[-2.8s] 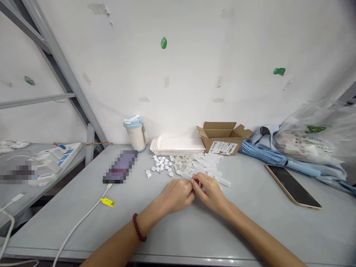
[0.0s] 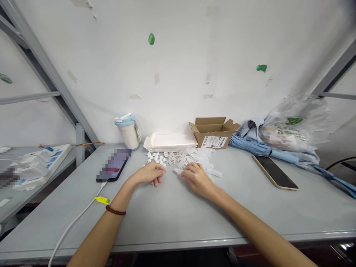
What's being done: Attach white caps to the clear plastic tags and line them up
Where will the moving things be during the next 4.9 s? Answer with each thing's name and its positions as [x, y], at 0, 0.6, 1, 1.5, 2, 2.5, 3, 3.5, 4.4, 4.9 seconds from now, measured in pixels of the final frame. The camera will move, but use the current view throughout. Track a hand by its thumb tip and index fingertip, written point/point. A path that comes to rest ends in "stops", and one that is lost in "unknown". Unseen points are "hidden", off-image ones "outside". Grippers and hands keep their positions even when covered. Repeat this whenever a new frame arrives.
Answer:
clear plastic tag: [179, 171] [179, 171] [178, 171] [190, 166] [191, 158] [185, 164] [184, 163] [185, 166] [183, 170] [183, 171]
left hand: [167, 173]/[166, 175] [158, 175]/[146, 163] [162, 167]/[151, 157] [163, 158]/[158, 155] [178, 174]/[188, 167] [174, 167]/[179, 154] [179, 172]/[185, 158] [178, 177]/[189, 163] [182, 167]/[184, 171] [182, 169]/[181, 180]
right hand: [186, 175]/[181, 177] [186, 174]/[181, 176] [185, 174]/[180, 176] [192, 165]/[188, 166] [195, 161]/[194, 158] [189, 166]/[189, 163] [187, 170]/[187, 163] [187, 170]/[183, 161] [184, 175]/[182, 167] [184, 175]/[181, 167]

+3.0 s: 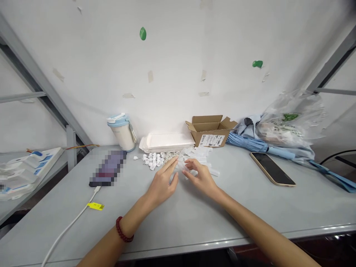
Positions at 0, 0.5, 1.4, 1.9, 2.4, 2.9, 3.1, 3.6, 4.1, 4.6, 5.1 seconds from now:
clear plastic tag: [181, 164] [182, 167] [179, 171] [180, 172] [181, 170] [173, 176] [162, 180] [153, 185] [155, 183] [156, 186] [156, 186]
left hand: [176, 173]/[182, 158] [175, 178]/[186, 163] [179, 168]/[181, 172] [179, 170]/[178, 181] [177, 175]/[183, 162] [176, 182]/[180, 168] [164, 187]/[168, 172] [156, 194]/[159, 177] [154, 190]/[162, 176] [162, 170]/[165, 167] [178, 169]/[182, 167]
right hand: [184, 171]/[184, 163] [184, 171]/[180, 162] [181, 176]/[179, 168] [181, 176]/[178, 168] [181, 173]/[181, 168] [177, 177]/[174, 171] [166, 188]/[163, 177] [158, 194]/[156, 180] [160, 194]/[157, 180] [188, 161]/[183, 161] [186, 167]/[185, 165]

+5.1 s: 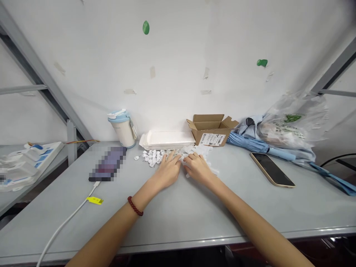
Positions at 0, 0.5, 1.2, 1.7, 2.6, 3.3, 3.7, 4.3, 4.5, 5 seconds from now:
clear plastic tag: [183, 158] [184, 157] [179, 157] [177, 159] [177, 160] [175, 162] [175, 163] [175, 163] [177, 162] [178, 162]
left hand: [177, 167]/[182, 165] [177, 168]/[184, 160] [165, 158]/[175, 157] [167, 158]/[176, 159] [167, 160]/[174, 163] [166, 163]/[173, 166] [167, 164]/[172, 166] [172, 162]/[174, 160] [175, 159]/[175, 159] [177, 160]/[176, 161]
right hand: [185, 165]/[184, 163] [184, 169]/[184, 162] [185, 161]/[183, 156] [185, 162]/[182, 156] [183, 164]/[178, 155] [182, 165]/[176, 157] stops

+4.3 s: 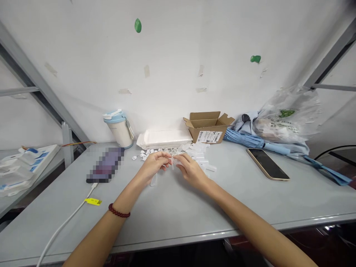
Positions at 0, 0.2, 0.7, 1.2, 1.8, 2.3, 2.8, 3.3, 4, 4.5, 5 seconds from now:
clear plastic tag: [172, 162] [174, 160] [177, 159] [174, 160] [173, 164] [161, 175] [159, 178] [158, 178] stops
left hand: [170, 160]/[172, 158] [173, 158]/[173, 157] [175, 158]/[174, 159] [171, 157]/[174, 157] [175, 171]/[177, 158] [164, 185]/[166, 170] [162, 186]/[163, 172] [157, 190]/[162, 172] [163, 183]/[163, 168] [163, 160]/[171, 158] [156, 156]/[164, 143]
right hand: [179, 165]/[171, 158] [179, 163]/[174, 157] [177, 164]/[174, 158] [177, 161]/[174, 159] [175, 163]/[172, 162] [169, 183]/[164, 175] [168, 187]/[162, 179] [167, 187]/[162, 179] [171, 178]/[165, 173] [174, 168]/[169, 162] [179, 165]/[178, 165]

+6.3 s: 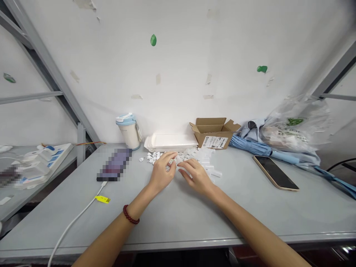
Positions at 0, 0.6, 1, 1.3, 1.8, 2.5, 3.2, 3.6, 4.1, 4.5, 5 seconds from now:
clear plastic tag: [178, 161] [179, 162] [180, 163] [183, 162] [184, 164] [182, 166] [180, 169] [173, 175] stops
left hand: [174, 161]/[180, 154] [177, 163]/[183, 157] [177, 158]/[178, 157] [179, 161]/[181, 159] [179, 162]/[182, 162] [180, 163]/[182, 164] [185, 182]/[186, 166] [175, 183]/[176, 171] [172, 186]/[174, 173] [171, 185]/[175, 173] [177, 177]/[175, 166]
right hand: [182, 170]/[177, 167] [182, 170]/[178, 167] [181, 171]/[180, 161] [182, 169]/[180, 159] [181, 169]/[183, 164] [181, 169]/[184, 166] [179, 170]/[183, 168] [176, 178]/[176, 176] [176, 182]/[175, 182] [176, 183]/[175, 181] [180, 176]/[176, 173]

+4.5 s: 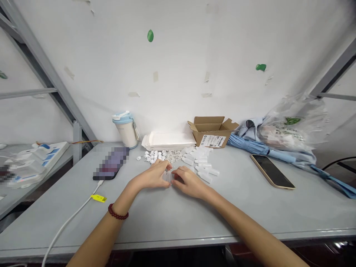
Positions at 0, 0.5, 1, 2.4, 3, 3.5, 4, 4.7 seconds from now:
clear plastic tag: hidden hidden [191, 175] [191, 181] [183, 159] stops
left hand: [168, 184]/[172, 171] [174, 176]/[172, 165] [170, 166]/[175, 167] [163, 157]/[168, 147] [174, 167]/[180, 157] [177, 168]/[182, 158] [181, 169]/[186, 158] [177, 163]/[182, 160]
right hand: [174, 181]/[172, 180] [177, 175]/[173, 172] [190, 166]/[186, 168] [196, 176]/[185, 178] [186, 163]/[185, 159] [184, 166]/[183, 161] stops

